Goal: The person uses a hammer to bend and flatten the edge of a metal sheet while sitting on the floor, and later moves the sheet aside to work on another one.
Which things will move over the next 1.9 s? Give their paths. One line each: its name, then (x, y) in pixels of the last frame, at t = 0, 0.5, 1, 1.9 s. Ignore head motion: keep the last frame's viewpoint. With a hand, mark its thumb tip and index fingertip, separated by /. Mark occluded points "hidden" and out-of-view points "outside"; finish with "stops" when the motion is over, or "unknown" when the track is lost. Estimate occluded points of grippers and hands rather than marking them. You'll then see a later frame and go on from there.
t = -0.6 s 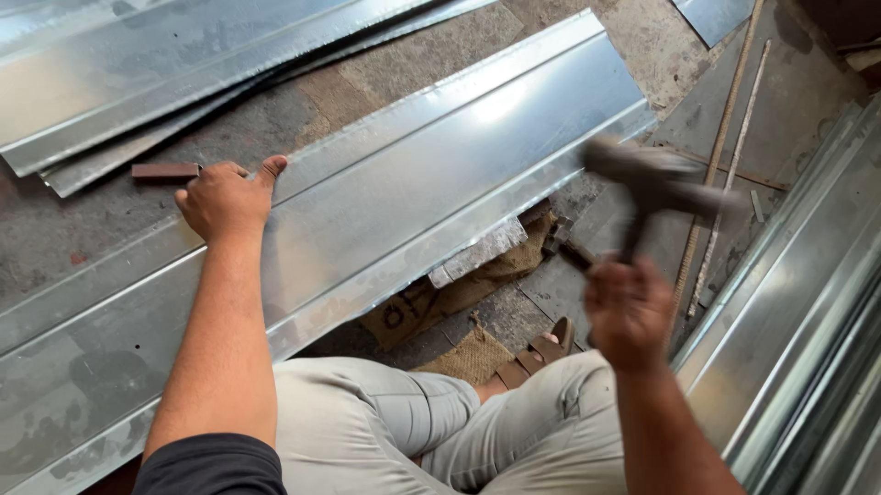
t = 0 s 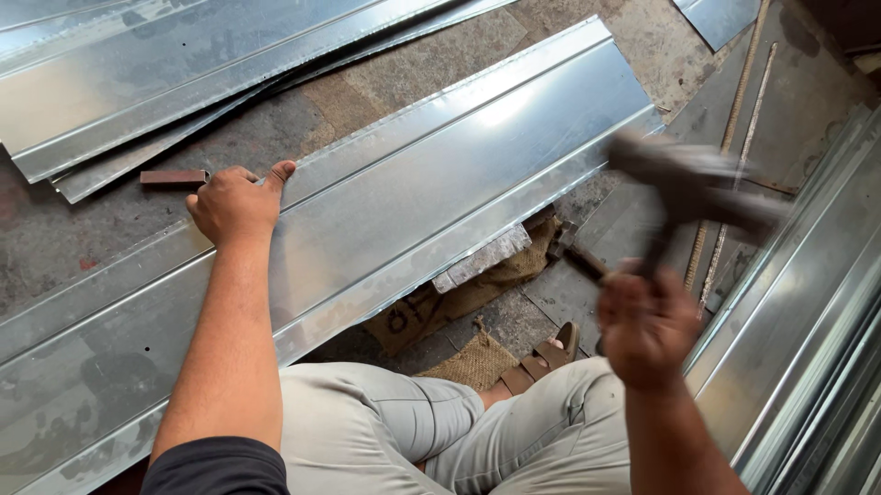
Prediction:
ball-peen hammer: (681, 209) (559, 222) (513, 251) (508, 249)
long ribbed galvanized metal sheet: (337, 241) (342, 239) (351, 239) (355, 239)
right hand: (620, 287)/(607, 293) (560, 290)/(560, 302) (530, 296)/(537, 309) (517, 291)/(530, 303)

